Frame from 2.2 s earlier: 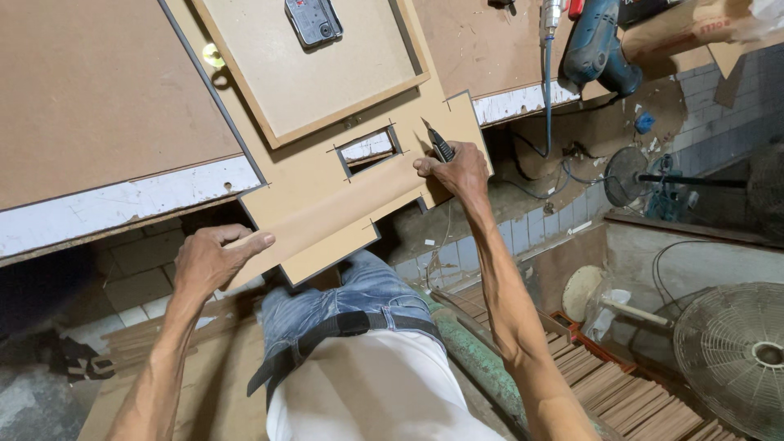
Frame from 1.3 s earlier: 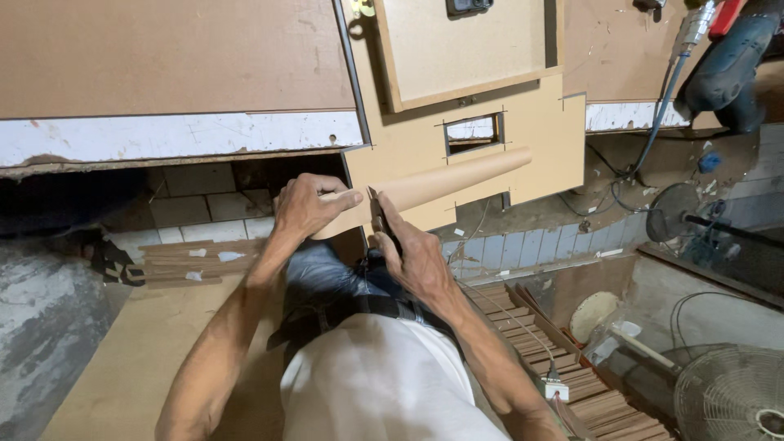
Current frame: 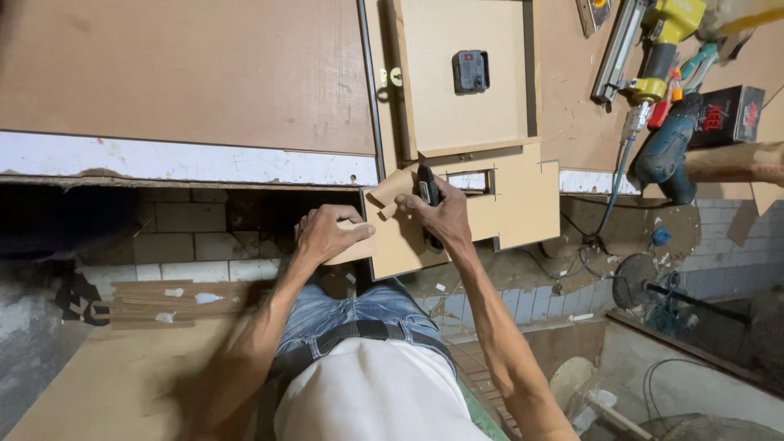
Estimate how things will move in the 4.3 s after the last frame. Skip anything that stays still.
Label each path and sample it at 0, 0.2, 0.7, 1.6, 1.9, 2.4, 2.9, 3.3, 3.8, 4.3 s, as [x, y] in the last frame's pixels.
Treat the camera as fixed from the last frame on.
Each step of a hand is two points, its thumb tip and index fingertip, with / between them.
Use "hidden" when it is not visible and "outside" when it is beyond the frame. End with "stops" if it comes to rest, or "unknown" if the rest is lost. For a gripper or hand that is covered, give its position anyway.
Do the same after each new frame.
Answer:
black utility knife: [428, 196] [428, 178] outside [514, 195] [557, 159] [557, 148] [555, 147] [515, 202] [500, 210] [498, 215]
roll of tan veneer strip: [353, 246] [347, 243] [269, 263] [392, 221] [419, 181] [418, 177] [417, 178] [385, 234] [380, 252] [384, 252]
curled tan veneer piece: [394, 190] [387, 167] hidden hidden hidden hidden hidden hidden hidden hidden
left hand: [380, 230]/[366, 223] [379, 224]/[366, 214] [279, 227]/[276, 214] [380, 210]/[364, 214] [388, 171]/[371, 174] [380, 169]/[363, 171] [389, 166]/[370, 164] [338, 223]/[326, 221] [349, 244]/[340, 241] [347, 245]/[338, 243]
right hand: [394, 193]/[406, 186] [392, 174]/[400, 163] outside [484, 187]/[481, 186] [528, 149]/[524, 144] [528, 141]/[526, 137] [524, 141]/[525, 138] [493, 206]/[490, 203] [482, 215]/[482, 216] [480, 218]/[485, 219]

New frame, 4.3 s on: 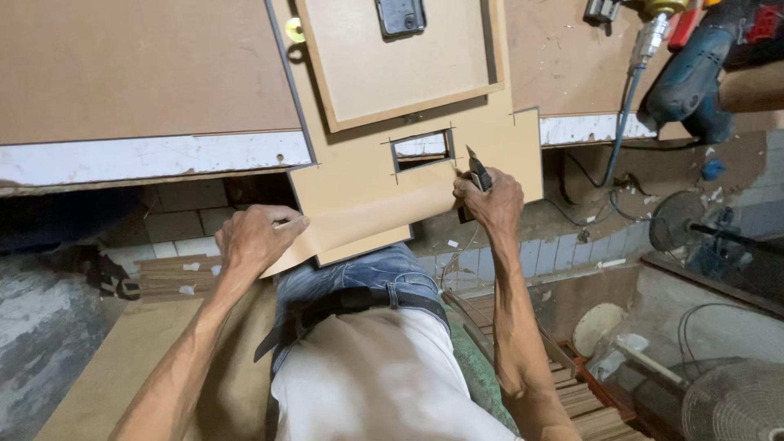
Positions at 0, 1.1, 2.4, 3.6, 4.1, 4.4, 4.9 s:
black utility knife: [478, 173] [484, 162] [487, 162] [500, 187] [500, 172] stops
roll of tan veneer strip: [349, 225] [366, 215] [376, 211] [367, 218] stops
left hand: [306, 222]/[300, 219] [309, 215]/[304, 229] [315, 215]/[307, 221] [320, 219]/[299, 218] [326, 219]/[302, 222] [321, 225]/[302, 220] [320, 222]/[307, 219]
right hand: [456, 178]/[464, 178] [464, 171]/[471, 172] [465, 167]/[471, 169] [470, 186]/[475, 184] [469, 176]/[479, 173] [472, 172]/[483, 170] [472, 172]/[485, 166]

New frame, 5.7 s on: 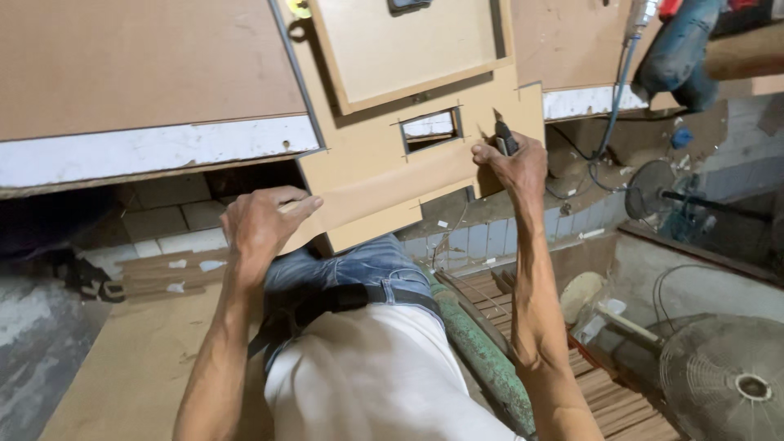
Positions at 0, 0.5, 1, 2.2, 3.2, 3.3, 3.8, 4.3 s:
black utility knife: [503, 137] [351, 222] [344, 233] hidden [363, 190] [368, 196] [492, 154] [497, 151]
roll of tan veneer strip: [368, 196] [321, 222] [322, 227] [211, 248] [307, 234] [316, 243] [351, 207] [356, 204]
left hand: [321, 201]/[304, 197] [328, 198]/[314, 197] [332, 198]/[320, 197] [216, 202]/[216, 200] [320, 205]/[316, 199] [330, 215]/[322, 207] [304, 216]/[294, 218] [314, 209]/[298, 208]
right hand: [473, 142]/[484, 141] [356, 238]/[352, 193] [351, 250]/[345, 207] unknown

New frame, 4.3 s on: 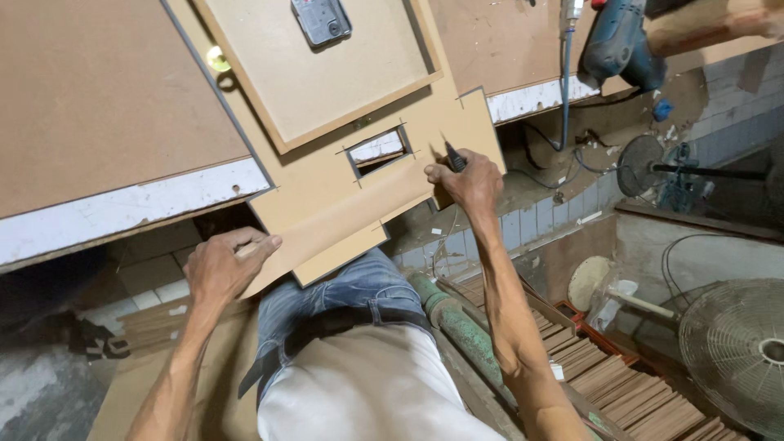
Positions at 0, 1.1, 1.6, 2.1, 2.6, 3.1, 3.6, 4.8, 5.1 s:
black utility knife: [454, 158] [346, 305] [283, 194] [42, 166] hidden [294, 220] [435, 183] [457, 157] [326, 261]
roll of tan veneer strip: [325, 230] [289, 262] [247, 255] [147, 274] [145, 307] [248, 267] [324, 243] [328, 232] [287, 262]
curled tan veneer piece: hidden [363, 205] [363, 205] [62, 201] hidden hidden hidden hidden hidden
left hand: [283, 241]/[270, 243] [297, 233]/[289, 233] [269, 226]/[260, 223] [175, 241]/[159, 226] [133, 264]/[142, 254] [246, 244]/[246, 238] [290, 257]/[283, 254] [287, 246]/[273, 246] [294, 243]/[282, 245]
right hand: [427, 167]/[444, 163] [348, 301]/[334, 256] [263, 219]/[259, 167] [54, 207]/[13, 150] unknown

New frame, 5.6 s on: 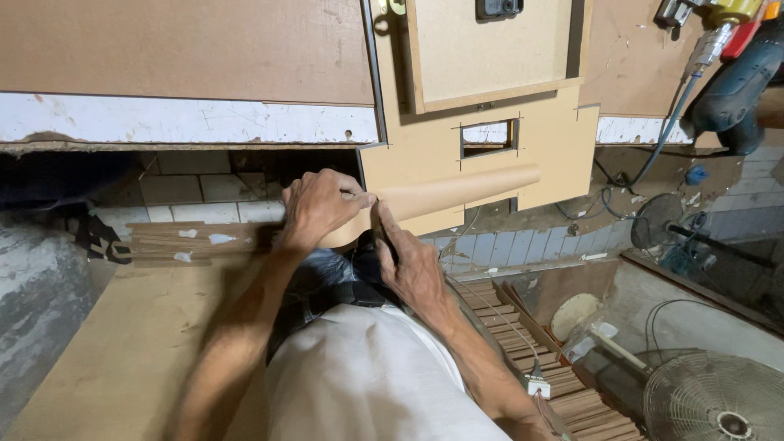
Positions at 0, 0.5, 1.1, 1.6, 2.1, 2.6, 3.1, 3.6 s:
black utility knife: [381, 230] [406, 192] outside hidden [401, 195] [536, 174] [543, 152] [496, 193]
roll of tan veneer strip: [350, 225] [348, 221] [277, 235] [264, 246] [348, 234] [395, 213] [400, 198] [379, 205]
curled tan veneer piece: [456, 191] [326, 161] [202, 66] hidden hidden hidden hidden hidden
left hand: [374, 199]/[360, 197] [373, 197]/[359, 185] [312, 201]/[304, 189] [272, 208]/[269, 196] [367, 206]/[362, 202] [346, 218]/[334, 214] [352, 199]/[334, 197] [364, 193]/[347, 189]
right hand: [385, 253]/[385, 209] [390, 216]/[390, 141] outside unknown

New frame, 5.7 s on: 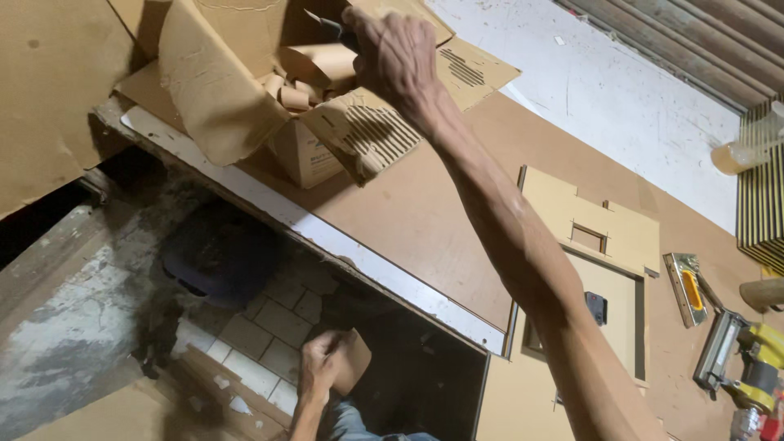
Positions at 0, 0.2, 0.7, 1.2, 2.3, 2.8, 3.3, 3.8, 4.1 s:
black utility knife: [341, 32] [414, 245] [517, 429] outside [492, 438] [474, 432] outside [614, 356] [528, 80]
roll of tan veneer strip: [350, 360] [369, 375] [461, 440] [486, 425] [442, 417] [436, 418] [441, 409] [446, 390] [407, 369]
curled tan veneer piece: hidden hidden hidden hidden outside outside [526, 432] [548, 332] [461, 81]
left hand: [359, 322]/[359, 328] [379, 342]/[378, 341] outside/[459, 425] [451, 404]/[435, 401] [463, 407]/[448, 398] [466, 407]/[452, 402] [468, 401]/[453, 393] [469, 366]/[462, 369] [431, 336]/[428, 341]
right hand: [352, 45]/[339, 24] [402, 256]/[391, 235] [500, 434]/[500, 432] outside outside/[510, 417] outside/[489, 408] outside/[550, 427] [603, 353]/[608, 347] [541, 68]/[540, 81]

